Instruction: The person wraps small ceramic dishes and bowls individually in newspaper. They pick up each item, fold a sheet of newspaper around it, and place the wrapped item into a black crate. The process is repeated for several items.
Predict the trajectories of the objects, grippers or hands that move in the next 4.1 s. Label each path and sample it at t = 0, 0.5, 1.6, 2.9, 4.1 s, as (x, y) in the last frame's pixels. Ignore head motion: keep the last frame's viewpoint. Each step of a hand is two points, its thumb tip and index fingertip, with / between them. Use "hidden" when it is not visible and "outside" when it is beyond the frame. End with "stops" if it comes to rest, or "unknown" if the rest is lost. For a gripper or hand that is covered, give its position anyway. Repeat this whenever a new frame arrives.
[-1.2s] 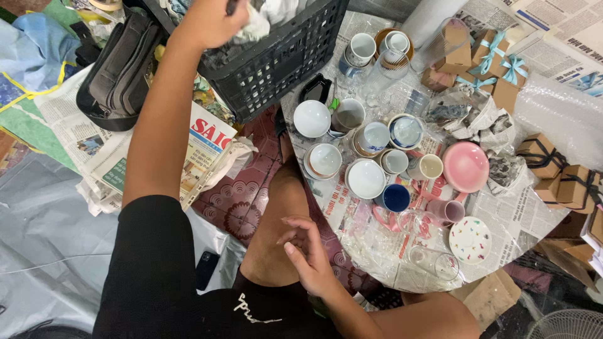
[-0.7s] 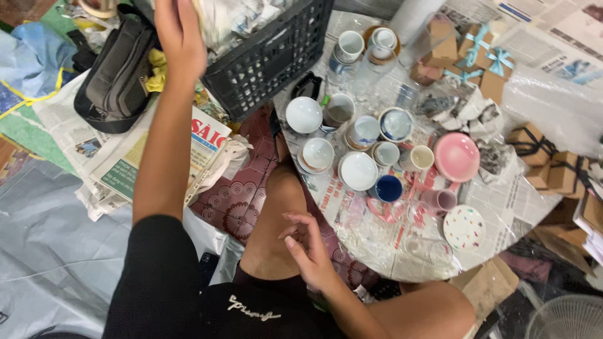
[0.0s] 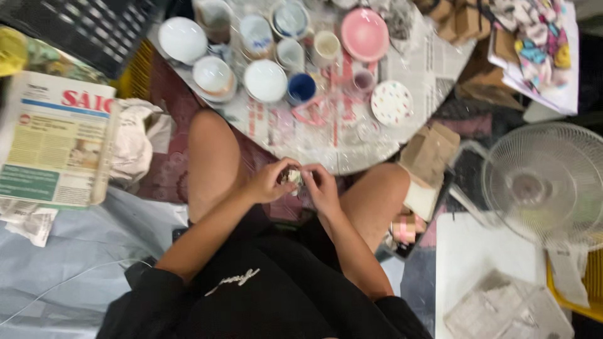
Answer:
small piece of newspaper: (293, 178) (305, 181) (304, 176) (293, 167) (307, 170)
left hand: (297, 183)/(298, 164) (302, 182)/(304, 171) (299, 185)/(301, 170) (291, 169)/(291, 173) (294, 186)/(286, 151)
right hand: (304, 174)/(303, 170) (308, 179)/(308, 173) (308, 175)/(309, 179) (292, 185)/(302, 182) (311, 175)/(336, 158)

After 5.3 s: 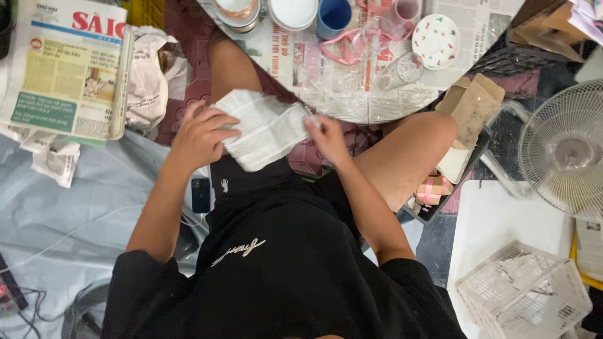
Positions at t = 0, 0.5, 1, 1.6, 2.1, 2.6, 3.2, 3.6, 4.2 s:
small piece of newspaper: (264, 129) (247, 120) (241, 121) (248, 127) (244, 123) (241, 120) (242, 121) (243, 126) (256, 123)
small white ceramic dish: (293, 8) (293, 8) (293, 8) (293, 8) outside (258, 6) (239, 122) stops
left hand: (227, 144)/(239, 134) (254, 141)/(237, 110) (251, 126)/(250, 113) (266, 136)/(268, 123) (261, 130)/(263, 122) (265, 137)/(263, 133) (232, 148)/(227, 141) (214, 118)/(213, 113) (240, 141)/(237, 128)
right hand: (309, 120)/(310, 120) (290, 123)/(296, 132) (285, 129)/(292, 135) (283, 40)/(282, 7) (283, 20)/(276, 6) (275, 41)/(266, 29) (257, 144)/(244, 137) (258, 146)/(245, 138) (278, 119)/(292, 99)

